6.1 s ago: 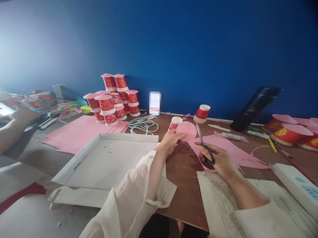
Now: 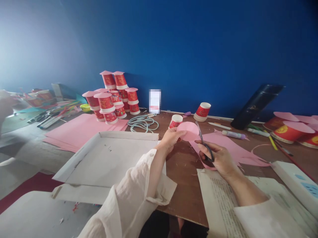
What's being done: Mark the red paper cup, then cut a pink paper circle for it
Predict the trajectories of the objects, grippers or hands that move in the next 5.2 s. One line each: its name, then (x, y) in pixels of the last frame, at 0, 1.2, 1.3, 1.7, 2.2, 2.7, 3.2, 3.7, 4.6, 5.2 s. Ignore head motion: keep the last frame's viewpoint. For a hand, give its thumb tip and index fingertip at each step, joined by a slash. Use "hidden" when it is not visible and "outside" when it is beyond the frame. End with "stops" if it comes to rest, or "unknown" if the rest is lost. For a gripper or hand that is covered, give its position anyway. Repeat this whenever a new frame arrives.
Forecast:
pink paper circle: (188, 132) (188, 132) (188, 132) (188, 131) (187, 131) (188, 131) (188, 132) (185, 130) (185, 125) (191, 124)
black-handled scissors: (204, 143) (203, 143) (203, 143) (203, 143) (203, 143) (203, 143) (203, 143) (210, 142) (199, 144) (195, 144)
left hand: (188, 131)/(185, 133) (189, 131)/(185, 133) (189, 131)/(185, 133) (188, 131)/(185, 133) (187, 131)/(184, 133) (188, 131)/(185, 133) (189, 131)/(184, 133) (186, 131)/(184, 130) (185, 125)/(181, 125) (192, 124)/(188, 125)
right hand: (198, 144)/(195, 141) (197, 144)/(195, 142) (198, 144)/(195, 143) (198, 143)/(195, 142) (197, 143)/(195, 142) (197, 143)/(195, 143) (197, 143)/(194, 143) (199, 142)/(202, 139) (195, 143)/(192, 151) (190, 146)/(188, 145)

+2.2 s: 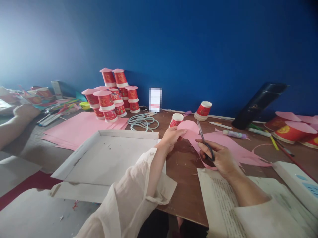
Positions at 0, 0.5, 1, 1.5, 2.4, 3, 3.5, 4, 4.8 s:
pink paper circle: (188, 130) (188, 130) (189, 131) (186, 129) (186, 124) (192, 123) stops
black-handled scissors: (204, 142) (204, 142) (204, 142) (211, 141) (200, 143) (196, 143) (196, 144) stops
left hand: (188, 129)/(185, 132) (188, 130)/(186, 131) (190, 130)/(185, 132) (187, 130)/(185, 129) (186, 124)/(182, 124) (193, 123)/(189, 124) (194, 122)/(190, 125) (193, 123)/(188, 127) (193, 123)/(187, 128)
right hand: (198, 142)/(196, 141) (198, 142)/(196, 142) (198, 142)/(195, 142) (200, 141)/(203, 138) (196, 142)/(193, 150) (191, 145)/(189, 144) (191, 146)/(189, 144) stops

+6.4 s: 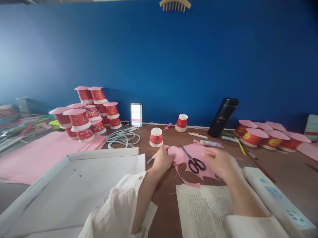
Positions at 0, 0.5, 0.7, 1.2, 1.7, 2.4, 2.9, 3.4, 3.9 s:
purple glue stick: (210, 144) (207, 143) (205, 139) (179, 146) (184, 146) stops
left hand: (176, 156)/(172, 149) (177, 155)/(171, 148) (176, 147)/(171, 143) (179, 149)/(177, 143) (183, 150)/(179, 144) stops

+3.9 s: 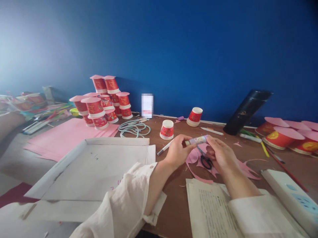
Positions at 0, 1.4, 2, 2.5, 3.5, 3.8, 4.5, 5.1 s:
purple glue stick: (198, 140) (211, 150) (210, 150) (211, 149) (210, 149) (209, 149) (210, 144) (207, 145)
right hand: (205, 136)/(206, 139) (213, 143)/(204, 143) (211, 143)/(204, 143) (212, 142)/(206, 142) (211, 141)/(206, 142) (211, 142)/(206, 142) (212, 137)/(207, 137) (209, 137)/(204, 138)

